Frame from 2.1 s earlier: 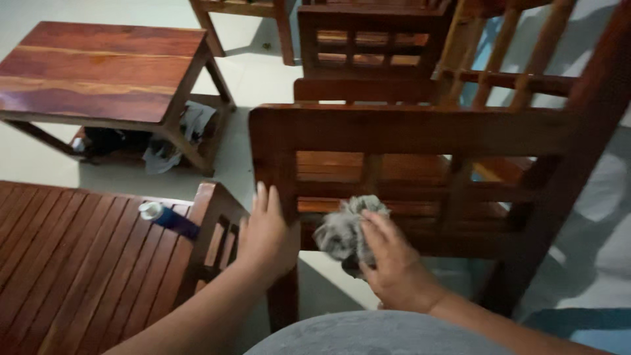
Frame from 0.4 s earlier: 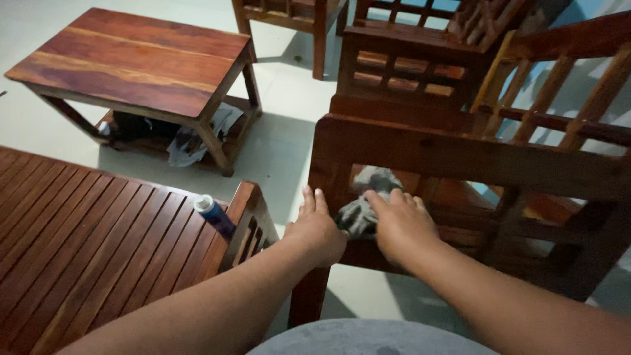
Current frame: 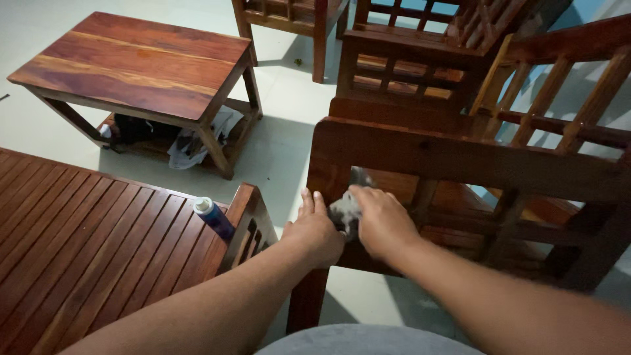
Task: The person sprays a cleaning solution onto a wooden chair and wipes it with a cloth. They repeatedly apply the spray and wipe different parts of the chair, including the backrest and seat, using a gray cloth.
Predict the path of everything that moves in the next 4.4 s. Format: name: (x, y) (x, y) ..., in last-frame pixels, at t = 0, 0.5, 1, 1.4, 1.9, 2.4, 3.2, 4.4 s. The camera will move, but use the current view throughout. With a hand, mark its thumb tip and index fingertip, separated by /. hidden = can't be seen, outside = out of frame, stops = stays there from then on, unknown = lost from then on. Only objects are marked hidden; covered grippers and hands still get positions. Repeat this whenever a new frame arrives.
gray cloth: (348, 207) (362, 212) (412, 278) (486, 268) (506, 227) (500, 225) (536, 258) (392, 261)
left hand: (339, 237)/(314, 191) (340, 235)/(314, 190) (332, 229)/(311, 183) (396, 268)/(378, 230) (473, 267)/(458, 219) (501, 239)/(461, 199) (468, 241)/(444, 217) (312, 284)/(299, 270)
right hand: (366, 212)/(356, 195) (386, 210)/(378, 196) (426, 274)/(417, 253) (506, 261)/(522, 258) (496, 244)/(508, 237) (514, 247)/(508, 241) (539, 264)/(538, 245) (371, 258)/(394, 264)

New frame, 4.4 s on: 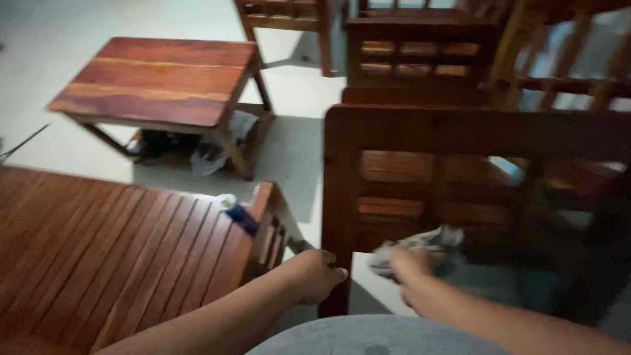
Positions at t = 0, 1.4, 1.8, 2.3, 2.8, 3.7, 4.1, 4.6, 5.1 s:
gray cloth: (419, 250) (336, 193) (358, 196) (433, 204) (485, 199) (479, 220) (470, 240) (459, 225) (494, 212)
left hand: (344, 274)/(329, 261) (332, 238)/(320, 223) (350, 220)/(326, 183) (365, 207)/(335, 169) (429, 221)/(408, 194) (463, 185)/(461, 183) (464, 196)/(486, 188) (416, 215)/(420, 201) (417, 187)/(409, 190)
right hand: (397, 248)/(420, 254) (354, 213)/(341, 186) (361, 205)/(365, 181) (452, 220)/(453, 186) (516, 228)/(499, 191) (537, 221)/(518, 215) (503, 199)/(489, 147) (506, 180)/(496, 182) (604, 143)/(590, 150)

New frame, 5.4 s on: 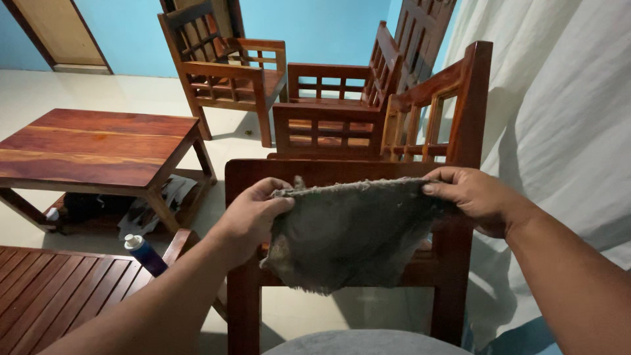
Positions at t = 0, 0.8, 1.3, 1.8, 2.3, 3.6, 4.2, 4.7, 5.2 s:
gray cloth: (350, 234) (352, 243) (366, 244) (372, 236) (348, 230) (366, 253) (312, 255) (277, 269) (276, 279)
blue spray bottle with white nozzle: (147, 256) (147, 256) (147, 256) (147, 256) (147, 256) (147, 256) (147, 256) (144, 265) (158, 276)
left hand: (293, 196)/(297, 198) (256, 205)/(268, 211) (347, 234)/(343, 212) (305, 226)/(307, 219) (290, 196)/(303, 211) (321, 207)/(321, 225) (257, 254)/(258, 250) (168, 272)/(129, 283) (167, 280)/(161, 276)
right hand: (423, 187)/(417, 191) (416, 204)/(411, 206) (366, 197)/(357, 198) (415, 166)/(406, 175) (395, 177)/(395, 181) (438, 227)/(392, 231) (323, 228)/(301, 240) (281, 241)/(263, 254) (280, 251)/(263, 265)

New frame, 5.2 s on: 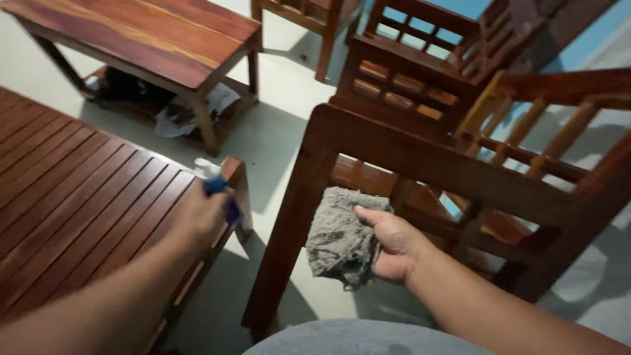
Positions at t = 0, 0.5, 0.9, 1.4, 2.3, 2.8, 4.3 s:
gray cloth: (342, 237) (350, 245) (381, 258) (385, 256) (374, 275) (374, 276) (352, 135)
blue spray bottle with white nozzle: (219, 192) (292, 258) (322, 287) (311, 282) (274, 272) (271, 266) (264, 275)
left hand: (223, 197)/(217, 190) (281, 223)/(296, 231) (292, 202)/(323, 250) (279, 206)/(310, 239) (277, 193)/(281, 229) (267, 187)/(274, 226) (269, 199)/(270, 241)
right hand: (355, 208)/(331, 216) (365, 213)/(336, 217) (398, 227)/(365, 234) (403, 226)/(372, 234) (388, 247)/(364, 260) (383, 249)/(360, 262) (351, 162)/(367, 111)

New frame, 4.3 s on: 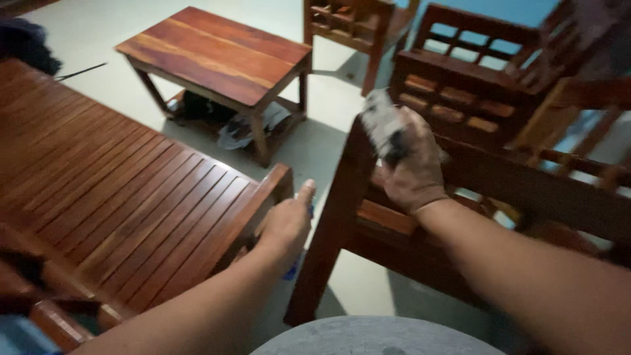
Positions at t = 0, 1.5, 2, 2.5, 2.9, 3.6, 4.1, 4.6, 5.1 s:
gray cloth: (385, 126) (593, 163) outside outside outside outside outside outside (594, 140)
blue spray bottle with white nozzle: (301, 244) (407, 202) (497, 214) outside outside outside (623, 165) (524, 155) (479, 171)
left hand: (308, 184)/(307, 224) (432, 142)/(425, 183) (556, 155)/(522, 198) outside outside outside outside (600, 117)/(538, 142) (555, 128)/(509, 152)
right hand: (383, 152)/(399, 105) (550, 166)/(586, 130) (625, 233)/outside outside outside outside outside outside (549, 134)/(548, 139)

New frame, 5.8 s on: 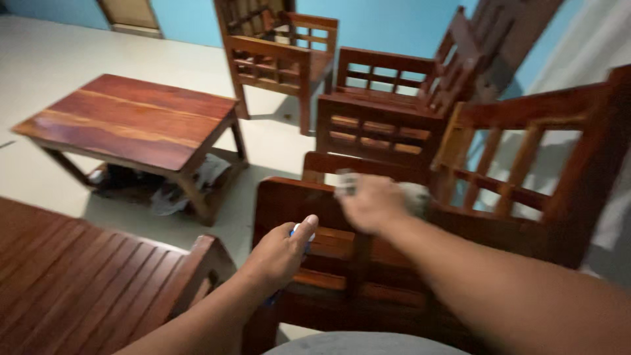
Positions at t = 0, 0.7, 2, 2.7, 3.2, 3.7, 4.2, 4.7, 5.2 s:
gray cloth: (385, 193) (475, 218) (450, 275) (488, 286) (501, 294) (478, 301) (472, 330) (408, 319) (417, 315)
blue spray bottle with white nozzle: (291, 258) (264, 268) (321, 284) (348, 277) (365, 289) (368, 299) (345, 304) (292, 333) (266, 339)
left hand: (314, 217)/(306, 250) (289, 228)/(281, 251) (347, 279)/(333, 270) (373, 275)/(357, 266) (393, 289)/(376, 278) (395, 300)/(377, 286) (371, 305)/(355, 292) (313, 334)/(299, 321) (286, 341)/(274, 327)
right hand: (344, 196)/(359, 186) (420, 210)/(448, 190) (404, 280)/(429, 252) (490, 327)/(473, 281) (471, 327)/(485, 281) (457, 311)/(471, 315) (446, 343)/(463, 308) (371, 328)/(395, 299) (380, 312)/(403, 294)

